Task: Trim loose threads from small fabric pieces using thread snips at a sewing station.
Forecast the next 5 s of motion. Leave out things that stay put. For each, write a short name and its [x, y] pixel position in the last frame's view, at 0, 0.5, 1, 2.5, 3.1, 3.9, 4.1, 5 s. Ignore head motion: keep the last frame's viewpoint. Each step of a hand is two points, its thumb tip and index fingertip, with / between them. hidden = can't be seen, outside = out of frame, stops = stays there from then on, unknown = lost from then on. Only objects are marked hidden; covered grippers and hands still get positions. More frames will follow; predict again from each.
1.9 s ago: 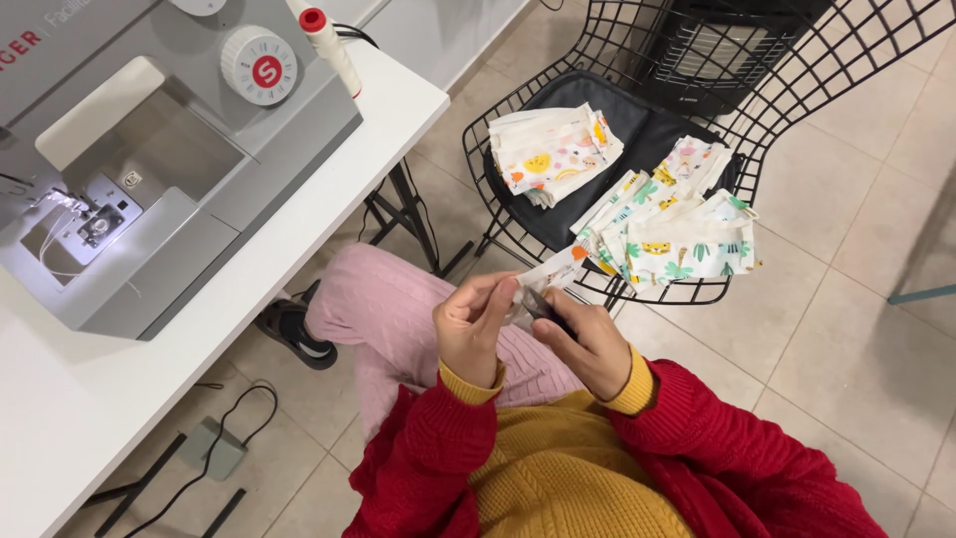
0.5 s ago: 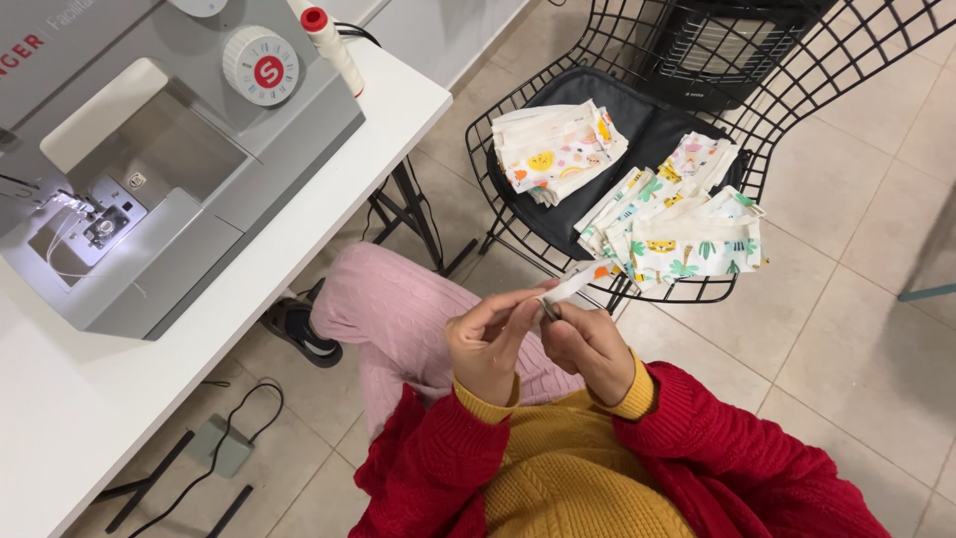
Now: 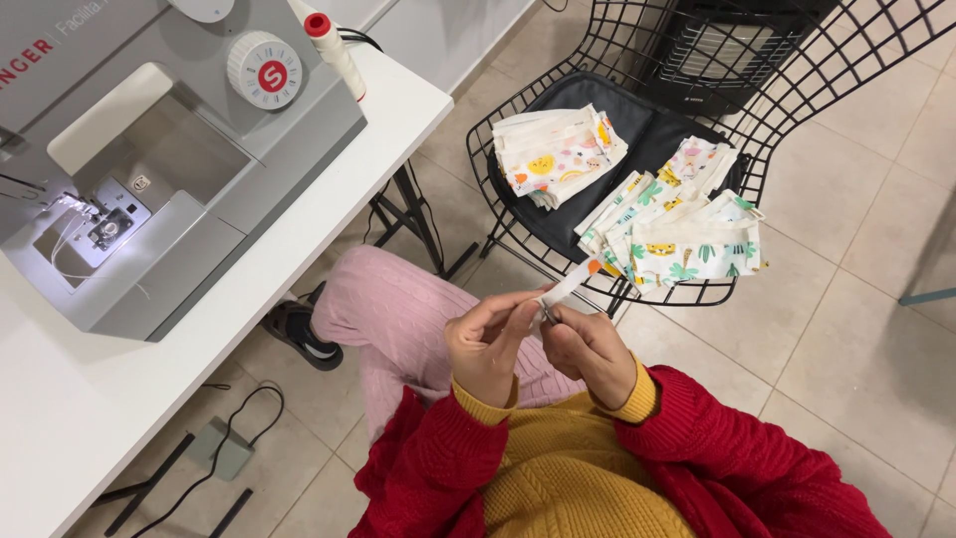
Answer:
dark-handled thread snips: [550, 315] [557, 309] [566, 278] [667, 172] [649, 226] [650, 260] [624, 235] [662, 234]
white fabric piece with orange print: [569, 284] [582, 291] [530, 309] [550, 156] stops
white fabric piece with jungle print: [693, 244] [693, 244] [693, 244] [693, 244] [687, 235] [563, 271] [575, 293] [571, 301]
left hand: [532, 307]/[535, 295] [540, 307]/[546, 295] [521, 283]/[520, 273] [553, 371]/[531, 370] [551, 306]/[562, 296] [546, 282]/[546, 253] [553, 292]/[555, 259] [548, 285]/[554, 277]
right hand: [559, 325]/[553, 346] [566, 318]/[569, 350] [540, 300]/[535, 264] [650, 176]/[658, 170] [630, 232]/[641, 222] [602, 265]/[605, 236] [596, 253]/[593, 242] [658, 243]/[644, 239]

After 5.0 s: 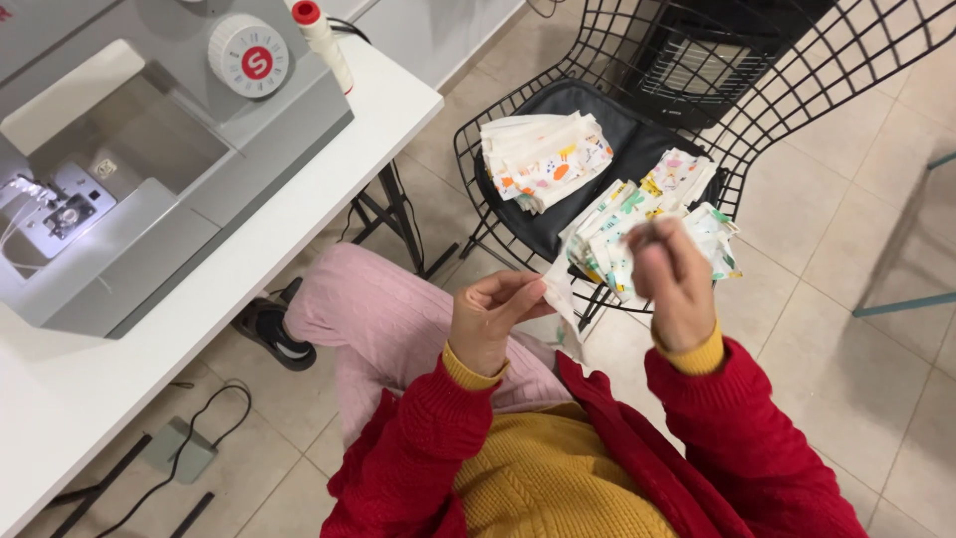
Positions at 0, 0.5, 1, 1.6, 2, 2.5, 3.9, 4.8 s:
dark-handled thread snips: [651, 239] [583, 303] [588, 305] [589, 309] [583, 305] [624, 290] [585, 301] [566, 322]
white fabric piece with jungle print: [562, 303] [558, 278] [561, 280] [565, 288] [568, 285] [566, 303] [524, 348] [525, 343]
left hand: [536, 287]/[542, 279] [539, 294]/[545, 282] [552, 303]/[556, 289] [556, 305]/[561, 289] [560, 305]/[562, 290] [568, 321]/[551, 282] [519, 319]/[519, 305] [531, 324]/[531, 304]
right hand: [647, 248]/[633, 244] [567, 312]/[571, 313] [576, 310]/[577, 319] [576, 314]/[574, 317] [583, 311]/[575, 315] [584, 295]/[600, 286] [560, 313]/[571, 292] [583, 300]/[543, 320]

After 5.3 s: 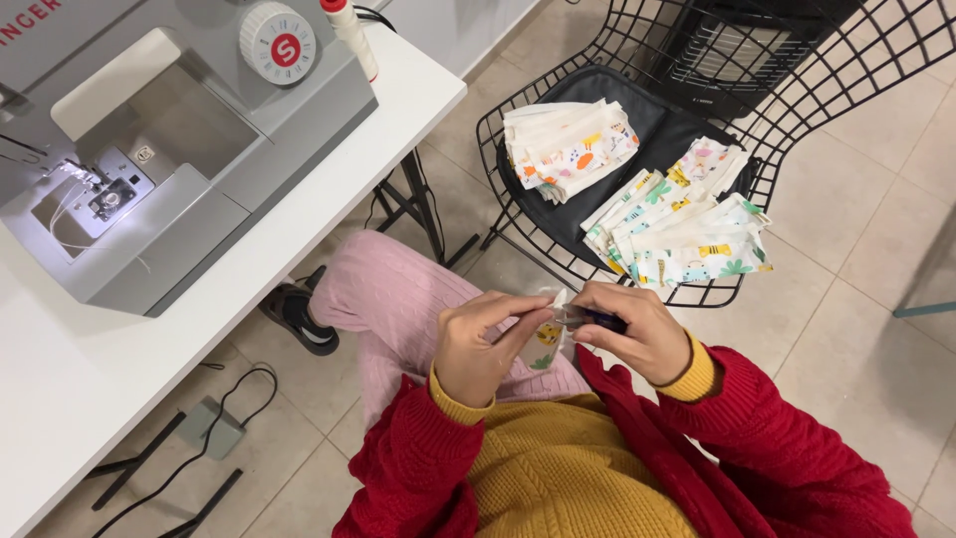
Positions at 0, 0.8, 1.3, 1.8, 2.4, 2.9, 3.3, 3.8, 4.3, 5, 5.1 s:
dark-handled thread snips: [589, 317] [590, 321] [591, 319] [590, 316] [616, 320] [603, 289] [560, 226] [585, 199] [627, 95] [659, 222] [657, 223]
white fabric piece with jungle print: [547, 330] [553, 332] [557, 333] [562, 331] [557, 338] [536, 329] [511, 260] [505, 247] [574, 144] [583, 146] [583, 146]
white fabric piece with jungle print: [701, 244] [701, 244] [701, 244] [701, 244] [701, 244] [701, 244] [701, 244] [701, 244] [701, 244] [682, 230] [684, 227]
left hand: [545, 315]/[546, 295] [547, 321]/[547, 302] [548, 321]/[548, 304] [553, 320]/[553, 306] [547, 318]/[543, 306] [485, 283]/[488, 275] [493, 261]/[501, 258] [447, 252]/[456, 246] [468, 253]/[475, 239] [482, 255]/[485, 242] [483, 256]/[483, 242]
right hand: [575, 335]/[576, 316] [570, 338]/[576, 329] [572, 336]/[578, 332] [570, 322]/[585, 332] [598, 358]/[602, 324] [582, 315]/[581, 310] [545, 239]/[531, 222] [559, 212]/[552, 210] [596, 103]/[605, 97] [644, 243]/[654, 233] [647, 241]/[653, 230]

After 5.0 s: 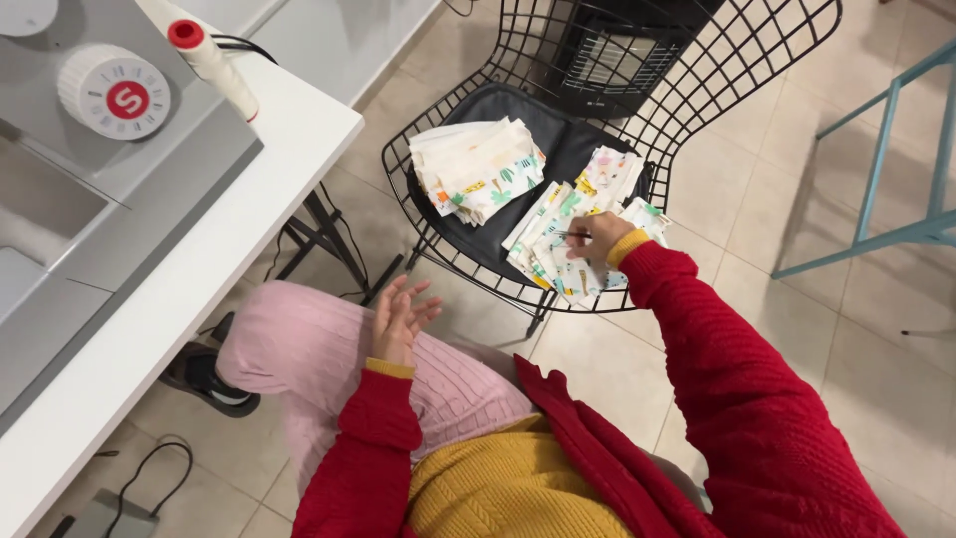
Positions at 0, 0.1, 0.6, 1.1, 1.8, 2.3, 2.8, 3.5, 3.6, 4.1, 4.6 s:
dark-handled thread snips: [578, 235] [577, 236] [466, 269] [300, 28] [322, 43] [395, 157] [450, 297] [454, 347] [454, 376] [460, 382] [466, 379]
white fabric piece with jungle print: [597, 262] [598, 257] [433, 323] [407, 330] [368, 320] [301, 334] [209, 466] outside outside outside outside
left hand: [403, 294]/[405, 277] [404, 295]/[404, 277] [475, 316]/[466, 296] [456, 312]/[445, 317] [440, 304]/[440, 317] [400, 306]/[409, 304] [367, 343]/[367, 332] [386, 377]/[389, 362] [387, 378]/[391, 360] [399, 387]/[401, 366] [406, 394]/[406, 376]
right hand: [567, 257]/[575, 245] [570, 254]/[574, 243] [466, 293]/[465, 278] [282, 30]/[269, 27] [287, 31]/[274, 36] [366, 171]/[364, 183] [421, 331]/[428, 323] [454, 359]/[429, 340] [452, 377]/[439, 361] [441, 413]/[442, 377] [446, 405]/[447, 384]

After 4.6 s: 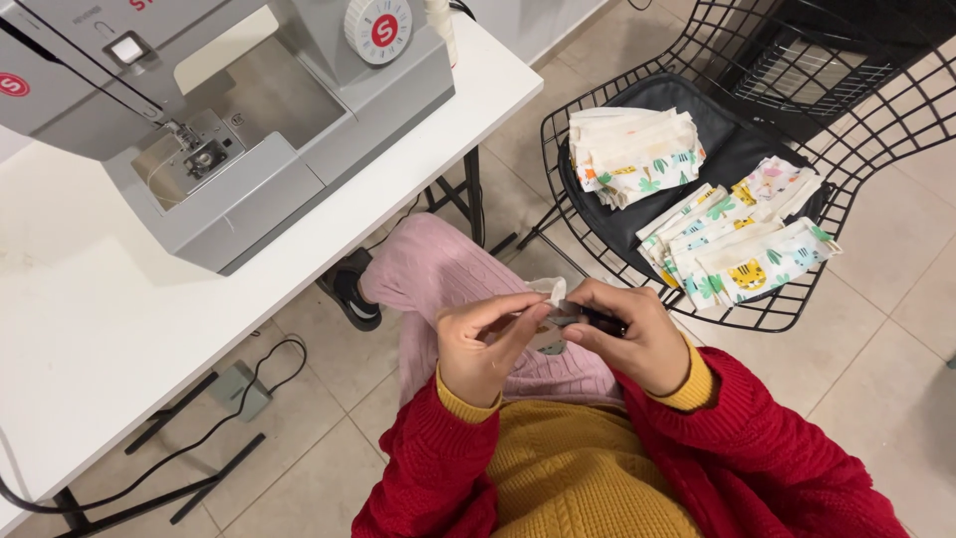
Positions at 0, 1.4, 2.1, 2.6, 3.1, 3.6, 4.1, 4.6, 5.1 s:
dark-handled thread snips: [589, 317] [649, 271] [554, 293] [556, 297] [557, 299] [601, 284] [636, 267] [627, 256] [610, 268]
white fabric piece with jungle print: [547, 314] [541, 298] [531, 314] [540, 319] [550, 320] [537, 328] [544, 285] [565, 312] [560, 302]
left hand: [541, 309]/[542, 296] [460, 285]/[469, 275] [509, 296]/[520, 289] [520, 304]/[531, 294] [526, 309]/[537, 293] [500, 291]/[513, 282] [488, 278]/[476, 245] [545, 292]/[542, 278] [550, 296]/[553, 274]
right hand: [566, 333]/[569, 317] [611, 300]/[610, 297] [538, 304]/[561, 280] [543, 302]/[567, 282] [549, 302]/[570, 286] [573, 324]/[563, 291] [597, 280]/[596, 269] [590, 281]/[595, 265] [579, 290]/[586, 265]

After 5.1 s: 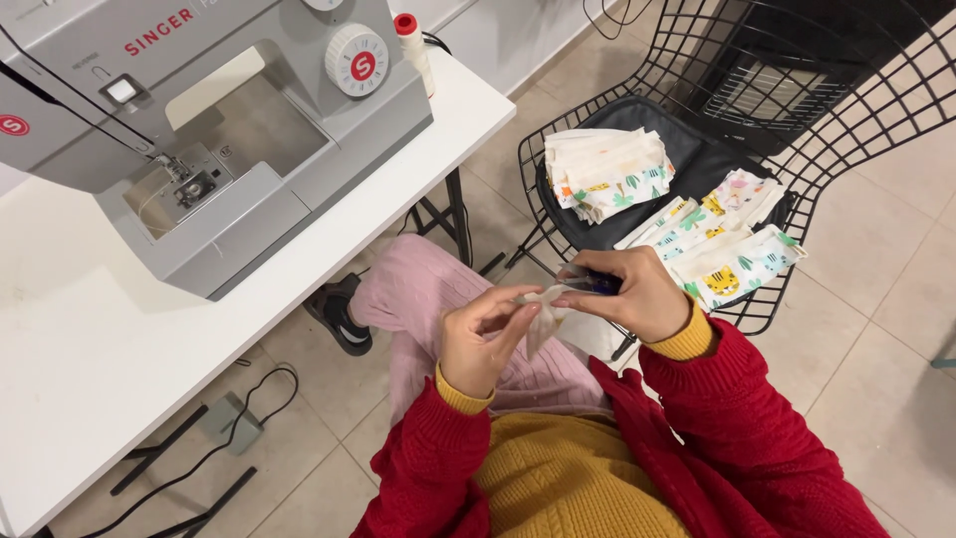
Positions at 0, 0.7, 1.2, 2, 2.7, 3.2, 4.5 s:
dark-handled thread snips: [590, 279] [567, 330] [556, 319] [560, 316] stops
white fabric piece with jungle print: [544, 314] [549, 294] [554, 293] [561, 292] [563, 291] [565, 290] [573, 290]
left hand: [534, 308]/[536, 287] [518, 309]/[528, 299] [527, 313]/[532, 299] [535, 311]/[543, 298] [539, 311]/[545, 302] [541, 312]/[547, 300] [547, 311]/[553, 297]
right hand: [562, 302]/[567, 278] [553, 350]/[560, 337] [543, 329]/[545, 310] [551, 327]/[550, 317] [554, 325]/[551, 316] [555, 324]/[550, 316] [564, 327]/[560, 336]

